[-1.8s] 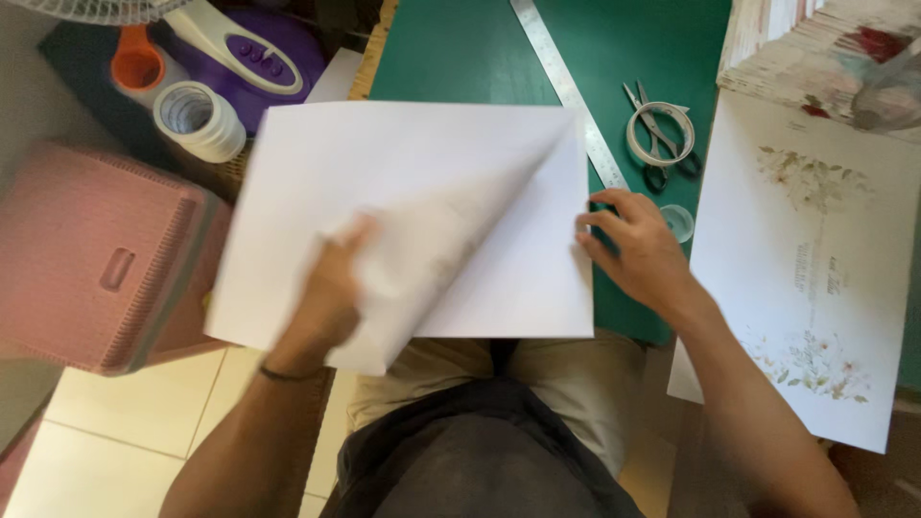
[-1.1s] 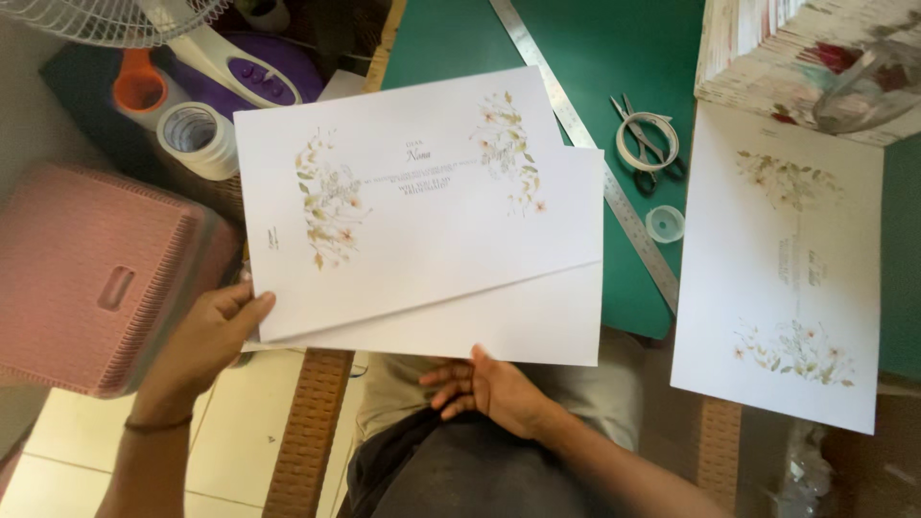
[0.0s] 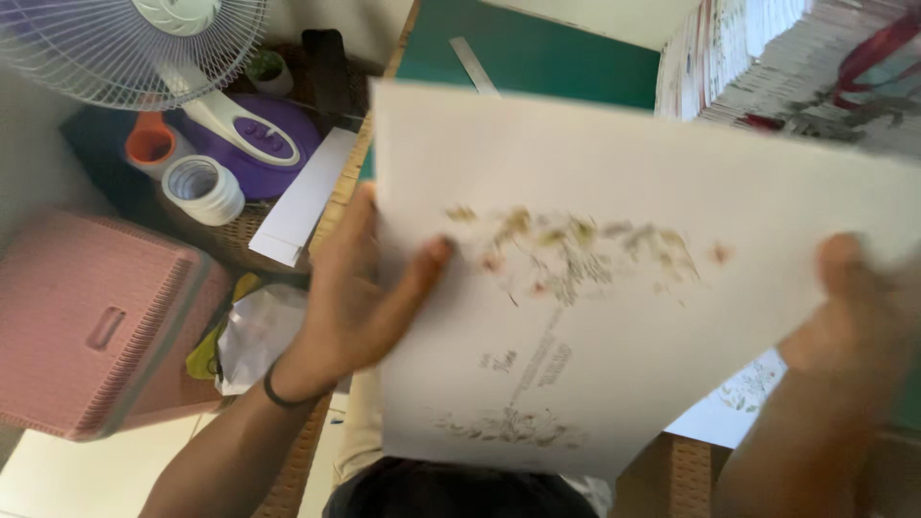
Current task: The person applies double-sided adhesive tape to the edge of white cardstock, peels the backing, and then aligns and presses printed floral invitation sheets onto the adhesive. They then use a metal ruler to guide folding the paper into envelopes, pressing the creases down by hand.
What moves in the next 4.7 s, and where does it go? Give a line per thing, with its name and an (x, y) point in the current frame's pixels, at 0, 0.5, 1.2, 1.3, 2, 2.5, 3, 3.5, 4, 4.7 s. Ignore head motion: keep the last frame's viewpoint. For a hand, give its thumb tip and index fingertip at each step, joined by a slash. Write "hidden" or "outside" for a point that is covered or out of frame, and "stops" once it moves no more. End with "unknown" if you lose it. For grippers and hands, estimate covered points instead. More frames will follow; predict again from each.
floral printed white sheets: (576, 302) (580, 344) (477, 303) (471, 307) (475, 303) (474, 298) stops
left hand: (434, 232)/(415, 176) (361, 238)/(375, 227) (366, 124)/(377, 138) (371, 141)/(376, 151) (401, 155)/(393, 169) (448, 168)/(448, 148) (441, 200)/(436, 168) (420, 207)/(404, 181) (426, 207)/(404, 176) (430, 205)/(405, 175)
right hand: (811, 258)/(791, 216) (911, 330)/(861, 307) (593, 131)/(611, 168) (558, 146)/(572, 168) (471, 157)/(467, 151) (466, 173)/(455, 162) (489, 187)/(493, 176) (481, 209)/(472, 203) (397, 147)/(401, 137) (396, 147)/(400, 145)

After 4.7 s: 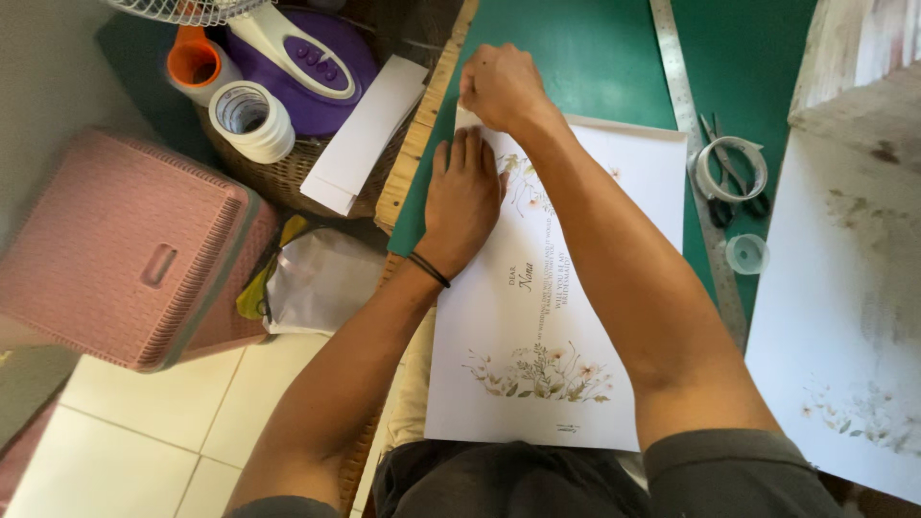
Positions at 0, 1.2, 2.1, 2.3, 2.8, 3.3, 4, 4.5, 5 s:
floral printed white sheets: (551, 283) (553, 280) (552, 278) (552, 277) (553, 274) (550, 278) (550, 285) (551, 276) (553, 238)
left hand: (506, 175)/(481, 137) (507, 173)/(480, 135) (500, 172)/(476, 137) (498, 172)/(476, 139) (504, 174)/(477, 137) (499, 149)/(480, 126) (493, 147)/(502, 108) (487, 164)/(451, 103) (474, 152)/(443, 109)
right hand: (465, 98)/(470, 95) (467, 91)/(470, 73) (480, 109)/(470, 95) (466, 106)/(467, 100) (819, 241)/(817, 246) outside (523, 142)/(523, 134) (631, 149)/(650, 156) (591, 103)/(594, 86)

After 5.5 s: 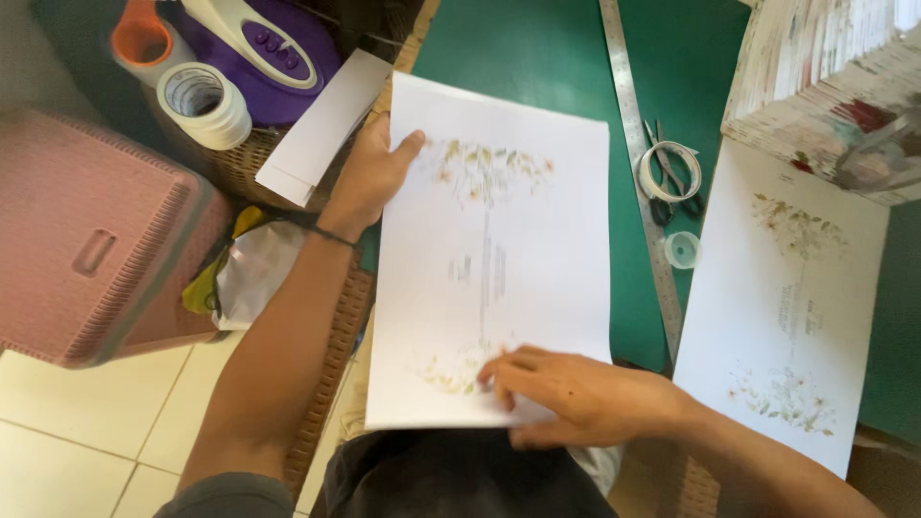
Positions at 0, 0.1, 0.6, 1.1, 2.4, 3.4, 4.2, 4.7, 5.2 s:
floral printed white sheets: (492, 262) (496, 268) (508, 276) (514, 272) (505, 265) (503, 272) (505, 270) (502, 275) (499, 279)
left hand: (425, 131)/(432, 117) (427, 137)/(432, 123) (440, 145)/(426, 121) (489, 121)/(488, 108) (455, 162)/(432, 131) (458, 164)/(434, 122) (466, 161)/(440, 124) (460, 161)/(445, 127) (463, 162)/(458, 120)
right hand: (532, 412)/(493, 379) (548, 362)/(517, 325) (511, 118)/(505, 107) (501, 131)/(502, 122) (423, 82)/(427, 77) (421, 86)/(426, 85) (811, 332)/(814, 333) (617, 194)/(623, 175) (491, 139)/(487, 118)

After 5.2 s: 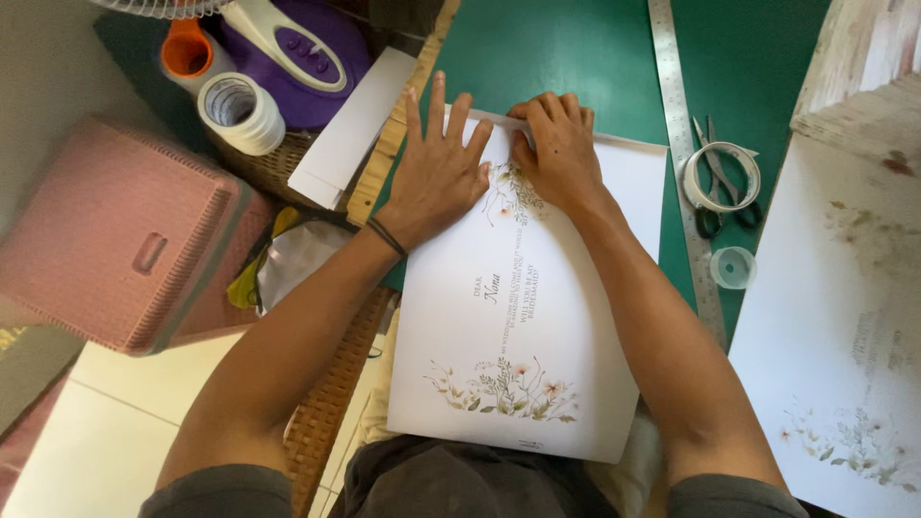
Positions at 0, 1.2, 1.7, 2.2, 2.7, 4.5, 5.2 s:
floral printed white sheets: (524, 288) (517, 258) (512, 178) (506, 181) (500, 185) (508, 184) (537, 171)
metal ruler: (681, 144) (687, 201) (570, 175) (564, 175) (565, 196) (558, 194) (588, 243)
left hand: (487, 164)/(482, 120) (549, 170)/(534, 104) (536, 72)/(540, 19) (534, 77)/(537, 25) (546, 79)/(529, 73) (546, 204)/(555, 68) (553, 123)/(528, 51)
right hand: (518, 137)/(514, 115) (648, 381)/(683, 326) (537, 380)/(548, 318) (532, 353)/(552, 303) (527, 351)/(563, 292) outside/(605, 5) (614, 465)/(580, 369)

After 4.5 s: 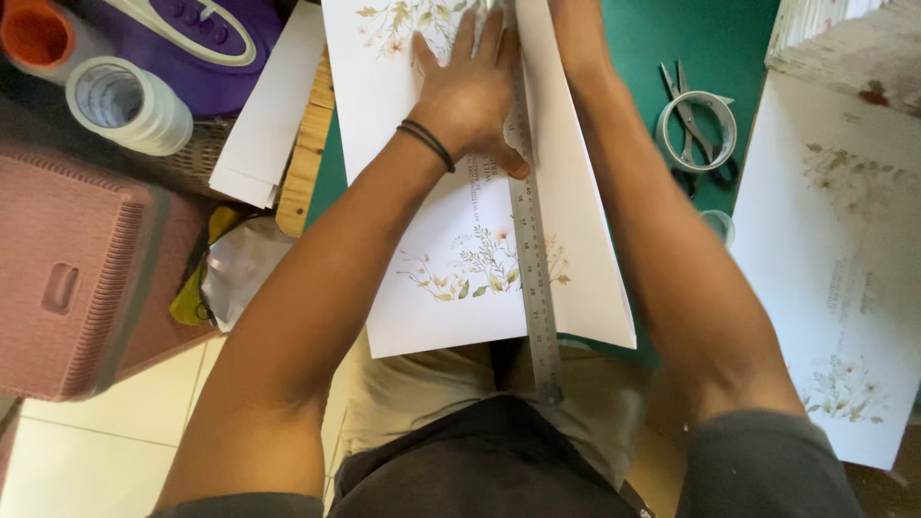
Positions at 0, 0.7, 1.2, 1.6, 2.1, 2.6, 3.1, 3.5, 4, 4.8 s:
floral printed white sheets: (468, 170) (498, 155) (497, 157) (447, 171) (448, 176) (451, 160) (438, 159) (450, 171) (435, 170) (702, 295)
metal ruler: (522, 180) (547, 242) (616, 372) (507, 177) (516, 211) (516, 196) (516, 187) (601, 165) (588, 157) hidden
round clear plastic cap: (718, 227) (718, 227) (718, 227) (718, 227) (562, 170) outside (613, 336) (668, 290) stops
left hand: (513, 187)/(507, 29) (508, 99)/(472, 13) (475, 70)/(459, 10) (538, 193)/(504, 48) (527, 221)/(498, 72) (528, 216)/(496, 55) (523, 222)/(508, 72) (537, 349)/(553, 250) (573, 362)/(586, 309) (618, 46)/outside
right hand: outside (604, 477)/(562, 374) (596, 346)/(594, 309) (584, 311)/(585, 265) (558, 208)/(543, 190) (534, 30)/(552, 35) (600, 380)/(599, 357) (575, 389)/(583, 384) (714, 334)/(639, 288) (735, 396)/(646, 338)

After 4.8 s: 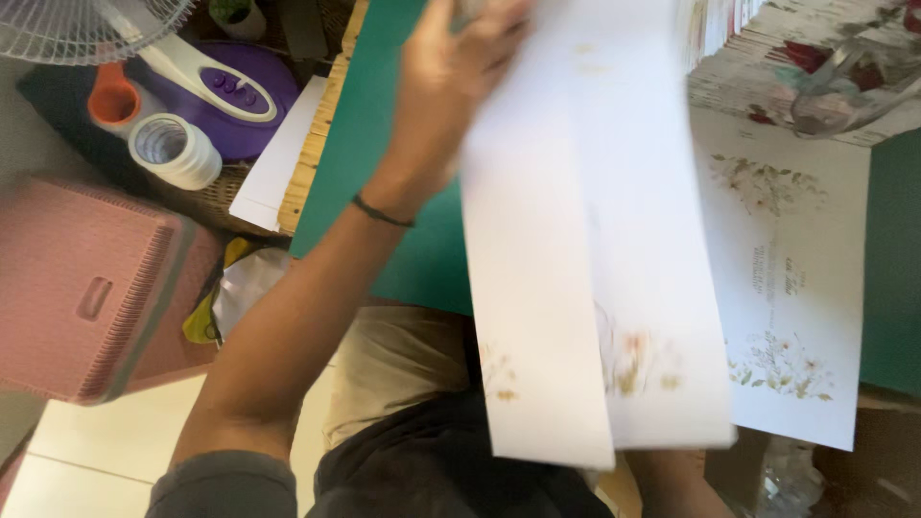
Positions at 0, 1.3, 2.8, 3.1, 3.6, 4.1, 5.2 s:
floral printed white sheets: (590, 223) (423, 180) (427, 187) (433, 183) stops
metal ruler: hidden (474, 165) (483, 187) (491, 191) (484, 203) (491, 203) (505, 205)
left hand: (491, 43)/(500, 18) (463, 90)/(453, 42) (479, 101)/(453, 84) (483, 204)/(470, 94) (481, 208)/(466, 82) (485, 203)/(467, 79) (501, 192)/(504, 116)
right hand: (637, 317)/(572, 284) (489, 336)/(502, 289) (496, 326)/(512, 285) (500, 323)/(517, 278) (576, 249)/(534, 241) (521, 36)/(513, 45) (533, 358)/(531, 293)

